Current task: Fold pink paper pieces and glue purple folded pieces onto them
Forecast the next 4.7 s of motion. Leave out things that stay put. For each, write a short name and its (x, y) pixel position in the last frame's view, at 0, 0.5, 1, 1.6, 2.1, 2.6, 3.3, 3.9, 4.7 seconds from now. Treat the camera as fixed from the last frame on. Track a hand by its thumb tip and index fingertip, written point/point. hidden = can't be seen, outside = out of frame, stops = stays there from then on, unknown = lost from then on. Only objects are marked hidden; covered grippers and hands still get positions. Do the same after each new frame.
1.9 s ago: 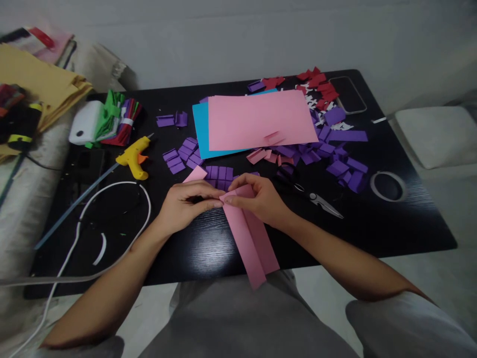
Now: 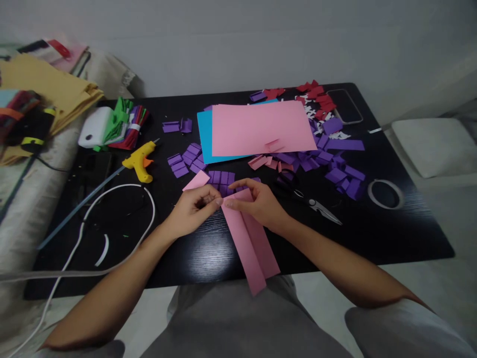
long creased pink paper strip: (250, 239) (252, 238) (251, 236) (227, 218) (220, 249) (228, 263) (229, 261) (229, 261) (220, 248)
left hand: (224, 200)/(219, 206) (223, 199)/(220, 205) (222, 199)/(218, 203) (196, 195)/(193, 205) (182, 241)/(181, 251) (214, 291)/(221, 284) (216, 284)/(224, 279) (218, 281)/(222, 281) (216, 272)/(218, 263)
right hand: (225, 202)/(228, 190) (225, 197)/(230, 199) (224, 203)/(229, 205) (224, 229)/(230, 221) (222, 277)/(216, 264) (238, 283)/(228, 276) (240, 283)/(229, 281) (263, 275)/(258, 269) (241, 275)/(229, 263)

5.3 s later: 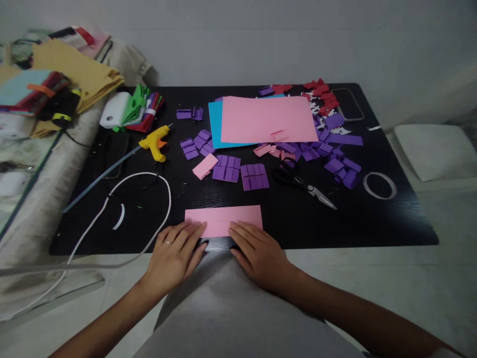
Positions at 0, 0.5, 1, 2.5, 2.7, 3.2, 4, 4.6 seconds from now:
long creased pink paper strip: (223, 222) (221, 220) (223, 221) (212, 209) (211, 205) (212, 205) (209, 210) (208, 213)
left hand: (202, 241)/(206, 224) (216, 241)/(217, 222) (190, 239)/(193, 222) (215, 176)/(223, 183) (229, 178)/(223, 188) (232, 170)/(227, 177) (229, 177)/(221, 186) (229, 180)/(226, 188)
right hand: (233, 249)/(228, 231) (231, 252)/(227, 231) (231, 251)/(227, 229) (225, 180)/(231, 177) (228, 179)/(229, 171) (234, 174)/(234, 174) (233, 182)/(231, 176) (231, 187)/(231, 179)

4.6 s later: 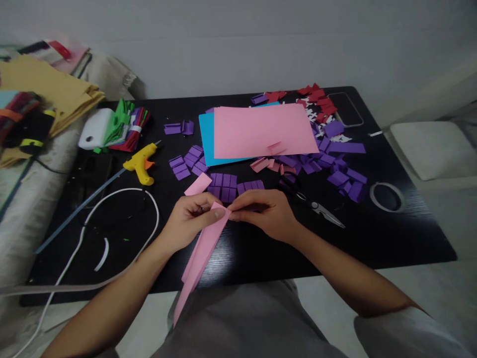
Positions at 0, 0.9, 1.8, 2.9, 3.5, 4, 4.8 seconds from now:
long creased pink paper strip: (203, 255) (200, 257) (203, 253) (208, 240) (208, 240) (221, 200) (238, 234)
left hand: (225, 209)/(222, 217) (227, 214)/(222, 219) (222, 202)/(218, 212) (225, 201)/(218, 209) (230, 209)/(224, 215) (208, 208)/(203, 208) (228, 208)/(220, 186)
right hand: (227, 218)/(228, 209) (227, 220)/(227, 215) (228, 212)/(232, 213) (232, 202)/(238, 205) (233, 198)/(235, 201) (254, 175)/(256, 182) (218, 200)/(221, 194)

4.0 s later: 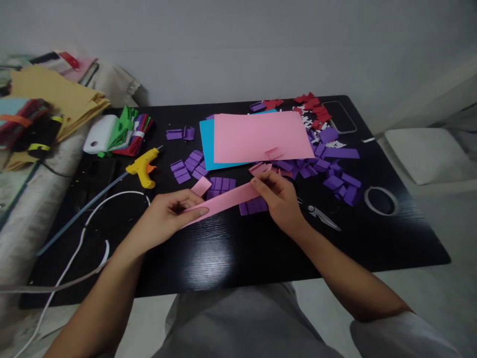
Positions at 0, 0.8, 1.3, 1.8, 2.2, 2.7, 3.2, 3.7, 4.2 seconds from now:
long creased pink paper strip: (221, 203) (237, 235) (244, 237) (248, 242) (252, 243) stops
left hand: (208, 210)/(203, 211) (227, 211)/(220, 189) (230, 205)/(223, 215) (232, 210)/(227, 219) (226, 213)/(227, 202) (225, 213)/(229, 207) (226, 212)/(228, 207) (226, 211)/(229, 207) (222, 206)/(221, 208)
right hand: (251, 179)/(254, 185) (218, 202)/(221, 197) (227, 203)/(231, 200) (225, 203)/(230, 205) stops

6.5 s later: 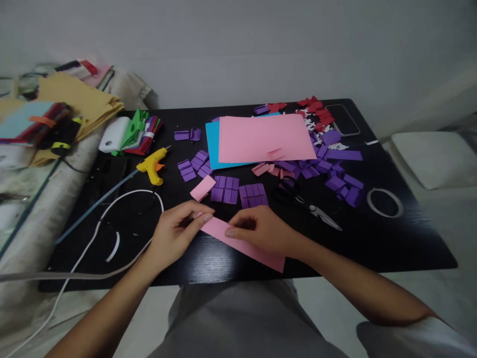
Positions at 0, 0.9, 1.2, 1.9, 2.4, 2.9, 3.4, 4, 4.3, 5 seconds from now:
long creased pink paper strip: (240, 242) (224, 268) (232, 274) (233, 273) (233, 274) (233, 273) (233, 273) (232, 274) (233, 273) (237, 272)
left hand: (211, 215)/(213, 213) (200, 266)/(206, 265) (216, 289)/(225, 279) (218, 285)/(224, 281) (218, 287)/(226, 280) (218, 287)/(226, 280) (219, 284)/(225, 280) (220, 283)/(226, 282) (219, 283)/(225, 281) (236, 288)/(239, 264)
right hand: (223, 235)/(224, 234) (244, 280)/(233, 273) (247, 286)/(238, 280) (247, 284)/(237, 279) (247, 286)/(238, 278) (248, 286)/(238, 278) (250, 282)/(244, 279) (280, 273)/(275, 275) (251, 290)/(241, 284) (248, 280)/(242, 279)

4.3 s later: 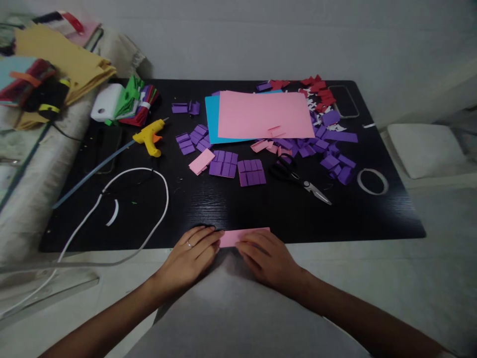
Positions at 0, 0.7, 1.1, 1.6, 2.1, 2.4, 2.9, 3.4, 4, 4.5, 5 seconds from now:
long creased pink paper strip: (229, 239) (232, 237) (229, 238) (228, 238) (228, 239) (228, 238) (229, 237) (229, 238) (230, 238) (222, 142) (212, 70)
left hand: (215, 247)/(221, 245) (231, 250)/(234, 230) (216, 249)/(219, 232) (202, 246)/(206, 234) (189, 248)/(193, 236) (185, 251)/(186, 238) (217, 247)/(223, 236) (217, 246)/(221, 237) (229, 245)/(233, 229) (219, 172)/(207, 149) (229, 84)/(224, 67)
right hand: (245, 251)/(236, 246) (243, 244)/(237, 243) (242, 243)/(237, 242) (239, 244)/(238, 242) (239, 244)/(238, 243) (240, 245)/(238, 243) (243, 245)/(237, 240) (263, 239)/(258, 233) (256, 153)/(254, 152) (290, 11)/(251, 61) (224, 84)/(227, 79)

